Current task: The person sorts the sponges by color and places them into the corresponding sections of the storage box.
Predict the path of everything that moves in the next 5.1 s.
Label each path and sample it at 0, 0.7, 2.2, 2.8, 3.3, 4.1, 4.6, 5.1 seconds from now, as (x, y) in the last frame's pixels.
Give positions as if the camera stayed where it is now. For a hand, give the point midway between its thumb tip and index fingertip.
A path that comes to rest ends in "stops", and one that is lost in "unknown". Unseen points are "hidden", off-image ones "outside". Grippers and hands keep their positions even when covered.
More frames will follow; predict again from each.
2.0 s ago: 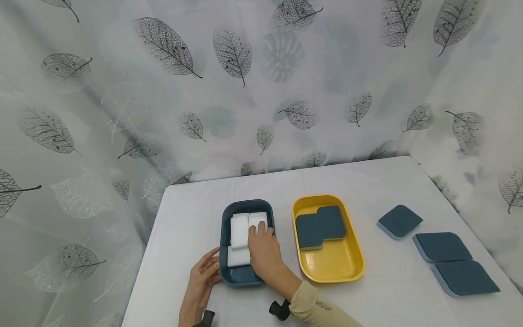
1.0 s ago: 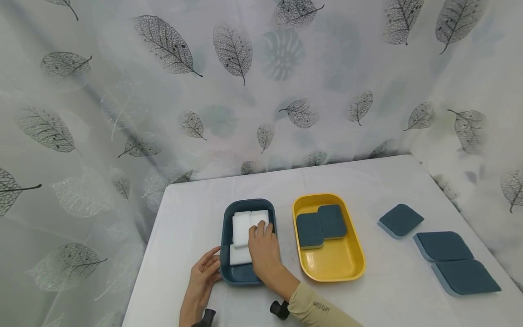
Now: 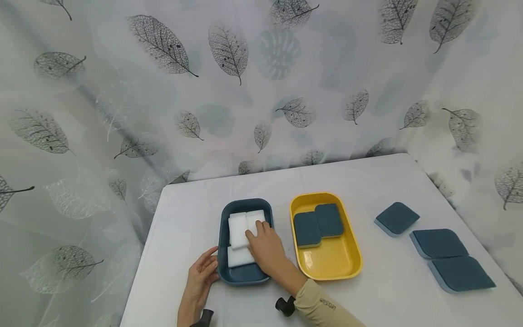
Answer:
left hand: (220, 254) (220, 254) (220, 254) (218, 252) (209, 257) (272, 270) (294, 270) (301, 260)
right hand: (250, 239) (251, 240) (283, 239) (316, 241) (352, 241) (382, 238) (391, 230) (391, 225)

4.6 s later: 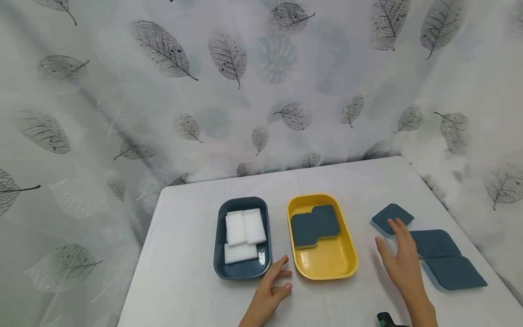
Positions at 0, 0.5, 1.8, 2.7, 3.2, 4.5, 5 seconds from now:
dark teal leaf-shaped sponge: (392, 219) (392, 219) (388, 217) (388, 217) (389, 218) (361, 217) (339, 215)
left hand: (292, 269) (299, 260) (301, 257) stops
right hand: (386, 229) (386, 226) (382, 224) (389, 219) (386, 221) (359, 225) (338, 225)

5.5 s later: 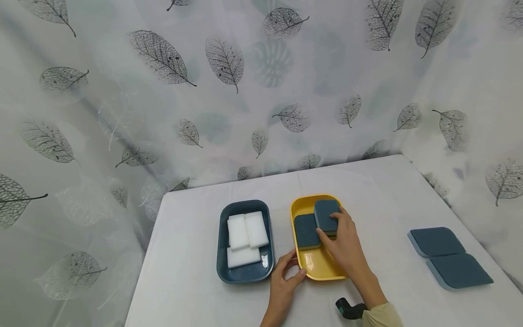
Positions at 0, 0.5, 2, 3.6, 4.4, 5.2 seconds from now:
dark teal leaf-shaped sponge: (328, 216) (316, 216) (307, 214) stops
right hand: (328, 224) (316, 224) (305, 221) (308, 218) (336, 225) (394, 235)

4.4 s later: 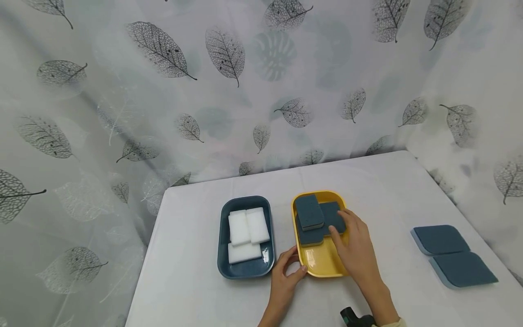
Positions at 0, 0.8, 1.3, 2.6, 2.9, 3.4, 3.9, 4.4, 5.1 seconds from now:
dark teal leaf-shaped sponge: (440, 240) (440, 240) (440, 240) (438, 240) (437, 239) (433, 240) (429, 239) (416, 237) (397, 231)
right hand: (338, 223) (398, 233) (437, 232) (453, 243) (455, 244) (457, 239) (459, 239) (445, 237) (419, 230)

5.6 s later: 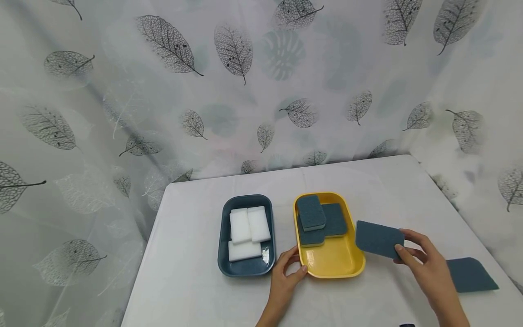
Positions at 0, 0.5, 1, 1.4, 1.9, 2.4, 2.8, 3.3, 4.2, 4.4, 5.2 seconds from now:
dark teal leaf-shaped sponge: (380, 240) (361, 247) (344, 251) (341, 252) (332, 253) (329, 257) stops
right hand: (400, 237) (378, 240) (360, 244) (354, 242) (347, 243) (338, 253) (337, 253) (348, 245) (412, 242) (433, 247) (470, 271)

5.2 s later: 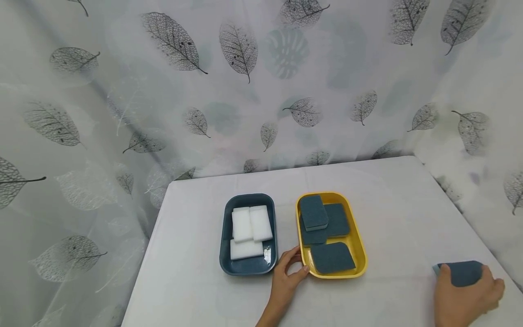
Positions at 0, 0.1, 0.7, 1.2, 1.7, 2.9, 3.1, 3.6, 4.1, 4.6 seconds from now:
dark teal leaf-shaped sponge: (467, 277) (467, 278) (467, 278) (461, 275) (430, 260) (381, 239) (367, 239) (343, 247) (340, 244) (339, 243)
right hand: (474, 274) (473, 275) (473, 285) (468, 282) (434, 261) (379, 244) (366, 244) (343, 253) (340, 249) (339, 249)

